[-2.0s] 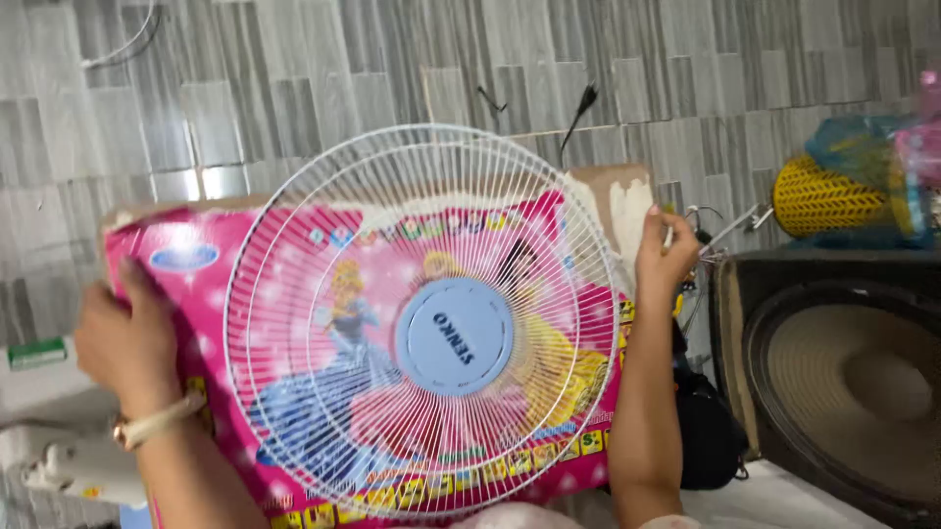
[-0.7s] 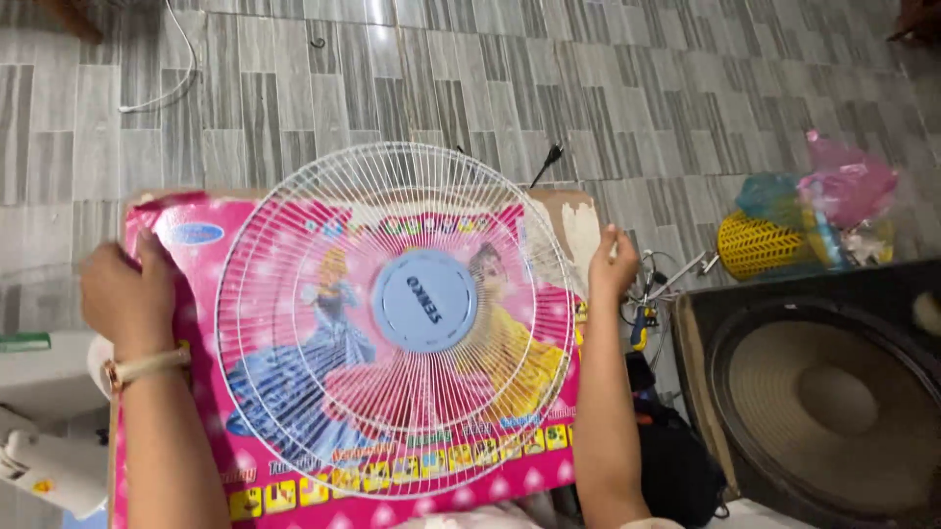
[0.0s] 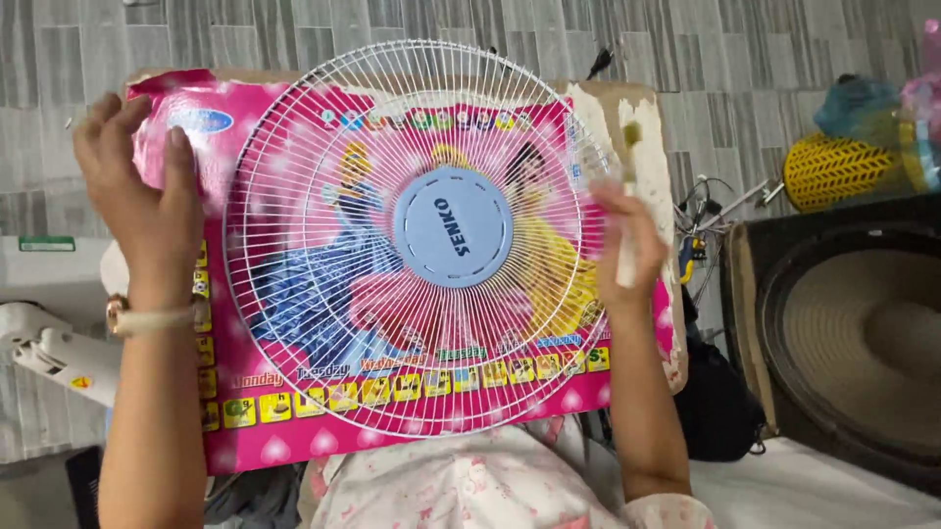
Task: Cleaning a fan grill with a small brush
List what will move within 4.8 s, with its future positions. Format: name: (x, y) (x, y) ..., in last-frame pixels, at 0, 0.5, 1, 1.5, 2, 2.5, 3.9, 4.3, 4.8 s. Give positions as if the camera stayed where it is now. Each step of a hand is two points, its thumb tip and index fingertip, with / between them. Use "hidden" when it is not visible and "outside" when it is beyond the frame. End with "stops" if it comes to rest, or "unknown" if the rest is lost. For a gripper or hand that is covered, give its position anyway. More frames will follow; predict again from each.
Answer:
white wire fan grill with blue hub: (448, 228) (462, 224) (459, 215) (458, 213) (459, 215) (457, 213) (474, 210) stops
small white-handled brush: (628, 213) (625, 260) (628, 263) (618, 284) (614, 319) (570, 333) (632, 279) (646, 276) (672, 278)
left hand: (178, 134)/(152, 107) (463, 346)/(472, 259) (472, 321)/(461, 285) (468, 317)/(458, 283) (468, 322)/(457, 285) (485, 339)/(460, 281) (484, 283)/(477, 262) (473, 273)/(473, 263) (492, 360)/(493, 264)
right hand: (605, 214)/(601, 198) (633, 248)/(646, 249) (638, 240)/(658, 263) (624, 258)/(636, 290) (597, 297)/(610, 323) (556, 318)/(584, 336) (639, 261)/(642, 273) (659, 269)/(652, 268) (686, 272)/(666, 271)

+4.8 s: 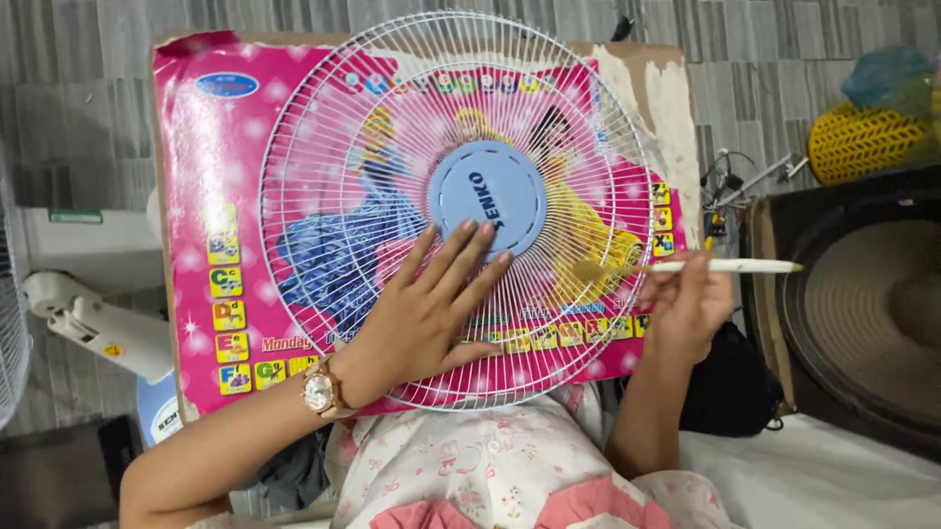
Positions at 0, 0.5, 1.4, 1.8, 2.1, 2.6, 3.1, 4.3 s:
small white-handled brush: (688, 266) (655, 305) (646, 280) (676, 195) (658, 165) (661, 170) (644, 250) (668, 286)
left hand: (505, 349)/(507, 250) (509, 365)/(510, 256) (513, 355)/(514, 254) (510, 358)/(510, 257) (508, 356)/(511, 259) (508, 359)/(507, 257) (505, 363)/(499, 253) (511, 360)/(514, 317)
right hand: (704, 259)/(682, 258) (659, 290)/(646, 296) (639, 275)/(630, 277) (677, 182)/(661, 186) (659, 146)/(644, 158) (655, 152)/(653, 139) (639, 233)/(654, 237) (701, 289)/(687, 279)

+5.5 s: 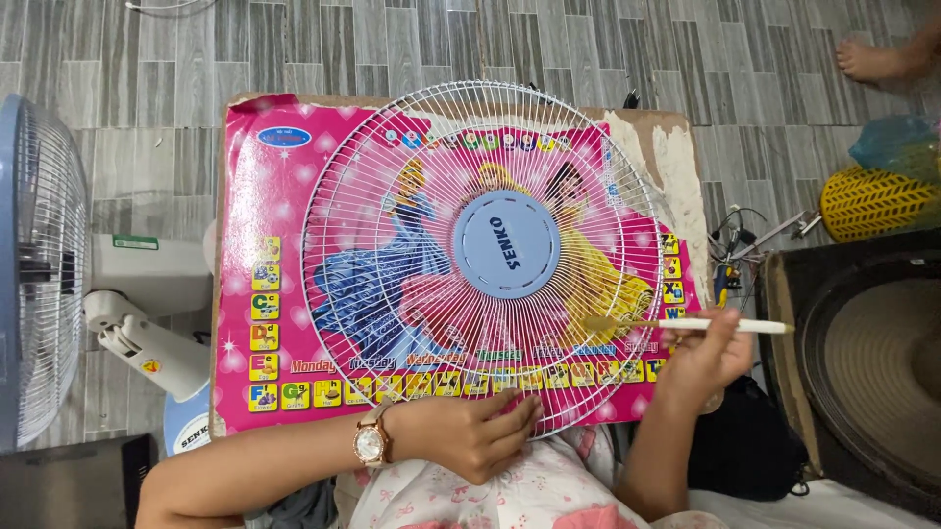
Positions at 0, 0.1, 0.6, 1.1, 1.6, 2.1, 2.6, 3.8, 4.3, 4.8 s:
small white-handled brush: (688, 325) (673, 336) (695, 344) (693, 342) (612, 312) (528, 319) (617, 325) (618, 372) (619, 370) (734, 315)
left hand: (519, 439)/(527, 429) (517, 438)/(525, 429) (517, 446)/(522, 427) (513, 439)/(521, 426) (517, 445)/(520, 424) (519, 448)/(524, 425) (506, 447)/(516, 431) (512, 435)/(533, 422) (516, 441)/(534, 428) (484, 445)/(489, 419)
right hand: (735, 313)/(712, 316) (706, 328)/(684, 332) (759, 345)/(750, 342) (756, 332)/(741, 339) (638, 340)/(656, 331) (557, 352)/(552, 334) (618, 343)/(609, 343) (641, 368)/(639, 361) (656, 358)/(647, 358) (758, 358)/(750, 321)

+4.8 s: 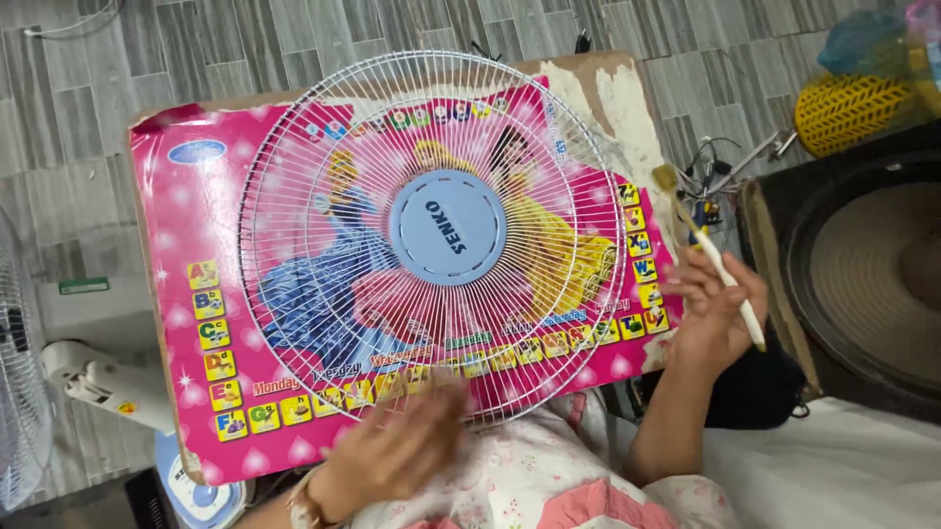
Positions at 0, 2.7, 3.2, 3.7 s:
small white-handled brush: (710, 253) (677, 255) (676, 316) (602, 326)
right hand: (737, 294)/(729, 256) (696, 273)/(685, 250) (690, 313)/(686, 314) (605, 322)/(624, 320)

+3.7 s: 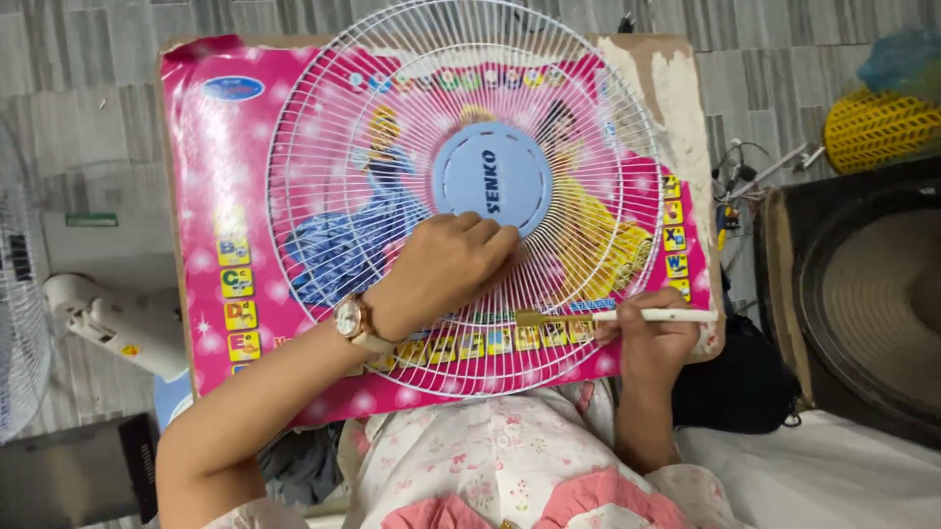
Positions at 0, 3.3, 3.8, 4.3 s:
small white-handled brush: (617, 316) (710, 267) (709, 273) (706, 277)
left hand: (516, 248)/(496, 243) (466, 520)/(497, 457) unknown
right hand: (622, 312)/(640, 312) (725, 254)/(720, 263) (722, 256)/(721, 261) (719, 259)/(719, 262)

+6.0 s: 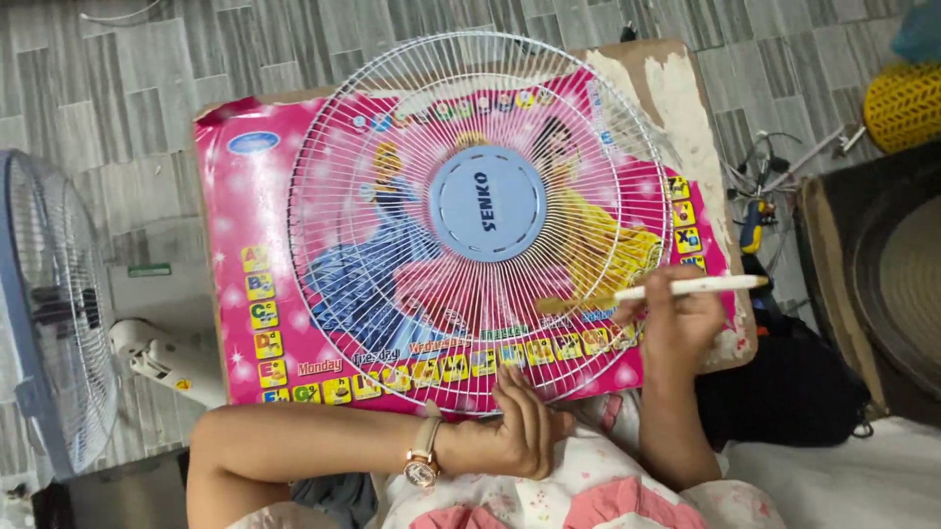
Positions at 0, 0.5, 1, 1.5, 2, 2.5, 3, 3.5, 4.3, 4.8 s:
white wire fan grill with blue hub: (485, 204) (494, 198) (495, 201) (492, 201) (493, 204) (498, 205) (492, 223) (493, 219) (494, 220) (484, 224)
small white-handled brush: (651, 292) (638, 310) (698, 290) (617, 319) (704, 292) (695, 296) (596, 345) (626, 313) (659, 322) (673, 296)
left hand: (578, 410)/(523, 370) (582, 409)/(530, 369) (580, 412)/(526, 374) (580, 410)/(532, 379) (549, 399)/(535, 376) (525, 348)/(506, 255) (532, 390)/(518, 280) (529, 376)/(526, 293) (527, 366)/(530, 293) (530, 372)/(526, 301)
right hand: (644, 287)/(648, 286) (636, 303)/(633, 305) (719, 288)/(703, 269) (618, 312)/(623, 304) (723, 289)/(703, 283) (716, 290)/(688, 287) (580, 345)/(582, 337) (619, 306)/(611, 307) (636, 312)/(632, 318) (635, 302)/(629, 304)

